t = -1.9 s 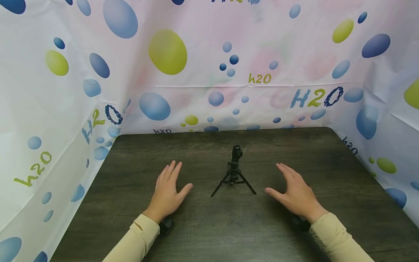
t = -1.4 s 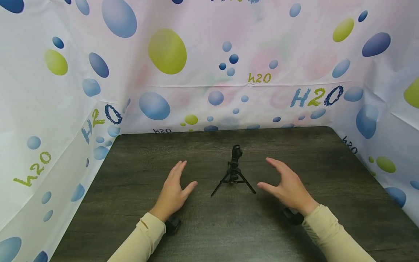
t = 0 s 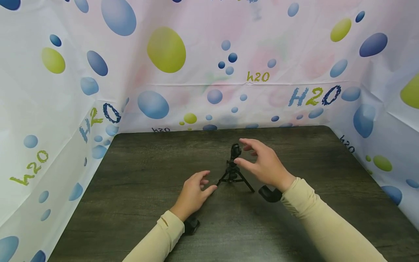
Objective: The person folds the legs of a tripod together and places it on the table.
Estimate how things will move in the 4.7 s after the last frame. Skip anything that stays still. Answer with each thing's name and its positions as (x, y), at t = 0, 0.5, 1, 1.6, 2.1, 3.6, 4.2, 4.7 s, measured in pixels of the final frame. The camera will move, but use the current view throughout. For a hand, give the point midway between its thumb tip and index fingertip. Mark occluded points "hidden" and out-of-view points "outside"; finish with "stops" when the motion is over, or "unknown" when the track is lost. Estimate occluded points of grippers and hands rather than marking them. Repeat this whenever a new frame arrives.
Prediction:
left hand: (213, 180) (216, 185) stops

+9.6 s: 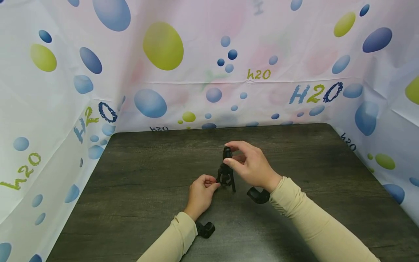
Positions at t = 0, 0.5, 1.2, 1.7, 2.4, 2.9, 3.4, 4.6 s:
right hand: (225, 154) (225, 154) (229, 158) (234, 172) (234, 182) stops

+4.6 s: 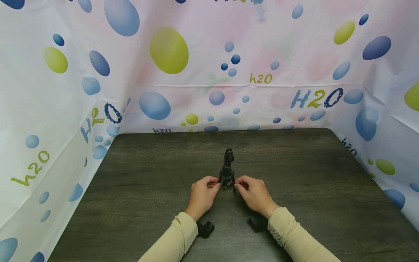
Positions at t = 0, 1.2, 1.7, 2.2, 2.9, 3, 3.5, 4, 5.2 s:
right hand: (234, 185) (233, 184) (233, 185) (233, 185) (230, 188) (230, 189) (223, 193) (223, 193) (235, 185)

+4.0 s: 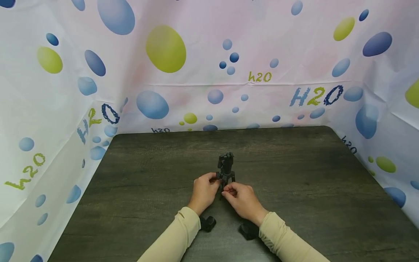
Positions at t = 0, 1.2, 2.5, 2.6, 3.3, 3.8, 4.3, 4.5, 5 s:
left hand: (220, 178) (220, 190) (218, 185) (218, 185) (217, 185) (216, 184) stops
right hand: (223, 193) (234, 184) (232, 186) (232, 186) (231, 186) (230, 188) (228, 189) (227, 190) (224, 194)

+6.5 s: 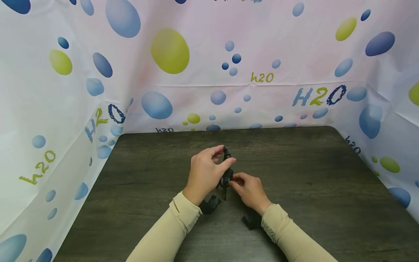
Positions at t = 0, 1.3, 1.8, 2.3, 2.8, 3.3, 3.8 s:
left hand: (229, 153) (202, 152) (197, 157) (201, 167) (203, 174) (204, 179) unknown
right hand: (230, 181) (237, 179) (239, 178) stops

